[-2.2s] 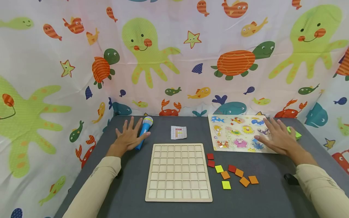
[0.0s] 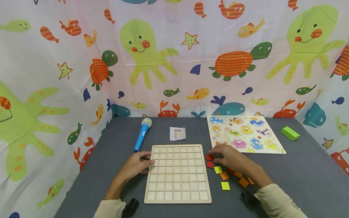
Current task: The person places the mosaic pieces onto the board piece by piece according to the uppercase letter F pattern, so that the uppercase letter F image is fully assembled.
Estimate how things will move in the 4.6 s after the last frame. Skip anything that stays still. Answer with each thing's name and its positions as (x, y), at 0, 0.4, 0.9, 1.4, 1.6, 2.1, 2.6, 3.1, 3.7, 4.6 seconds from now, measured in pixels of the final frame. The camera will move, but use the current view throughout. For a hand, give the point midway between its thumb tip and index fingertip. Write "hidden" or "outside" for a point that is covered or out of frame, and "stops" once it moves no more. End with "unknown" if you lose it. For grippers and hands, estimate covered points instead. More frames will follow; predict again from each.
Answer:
red square mosaic tile: (209, 157) (209, 158) (210, 157) (205, 155) (202, 155) (193, 155) (183, 155) (175, 154) (172, 155) (170, 155)
right hand: (211, 157) (210, 157) (210, 156) (205, 155) (202, 155) (194, 154) (184, 155) (176, 154) (172, 154) (172, 155)

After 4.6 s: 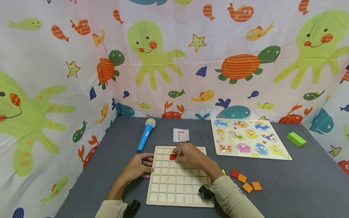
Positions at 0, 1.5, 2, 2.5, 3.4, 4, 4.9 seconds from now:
red square mosaic tile: (213, 169) (213, 169) (213, 168) (213, 167) (212, 164) (201, 160) (186, 159)
right hand: (175, 156) (211, 161) (212, 166) (212, 167) (210, 164) (201, 160) (187, 159)

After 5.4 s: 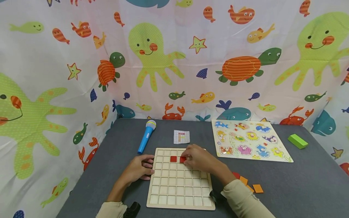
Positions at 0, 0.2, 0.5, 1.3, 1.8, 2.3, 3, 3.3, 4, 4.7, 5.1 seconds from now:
right hand: (184, 159) (183, 159) (182, 159) (183, 158) (194, 159) (209, 161) (227, 168) (233, 170) (235, 174) (235, 175) (232, 173)

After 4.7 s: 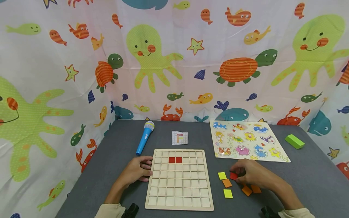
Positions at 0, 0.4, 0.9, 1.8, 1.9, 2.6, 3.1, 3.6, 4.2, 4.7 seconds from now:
red square mosaic tile: (233, 176) (230, 173) (221, 168) (203, 163) (200, 162) (191, 161) (187, 160) stops
right hand: (233, 176) (230, 173) (220, 169) (203, 163) (201, 163) (192, 160) (189, 159) (188, 159) (189, 159) (199, 160)

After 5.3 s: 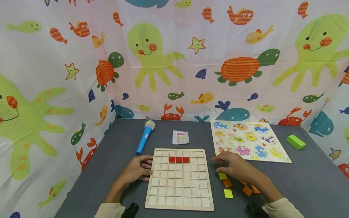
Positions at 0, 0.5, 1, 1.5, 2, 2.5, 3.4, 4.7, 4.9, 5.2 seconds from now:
orange square mosaic tile: (243, 183) (243, 183) (243, 183) (243, 180) (243, 179) (242, 178) (228, 172) (189, 169) (184, 169) (178, 168)
right hand: (214, 164) (230, 169) (241, 175) (242, 177) (240, 176) (241, 177) (226, 173) (189, 169) (185, 169) (180, 168)

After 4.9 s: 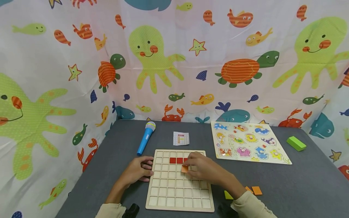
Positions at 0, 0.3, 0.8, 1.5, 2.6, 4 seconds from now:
orange square mosaic tile: (184, 170) (179, 169) (175, 168) stops
right hand: (185, 169) (180, 168) (176, 166) (175, 167) (185, 168) (231, 172)

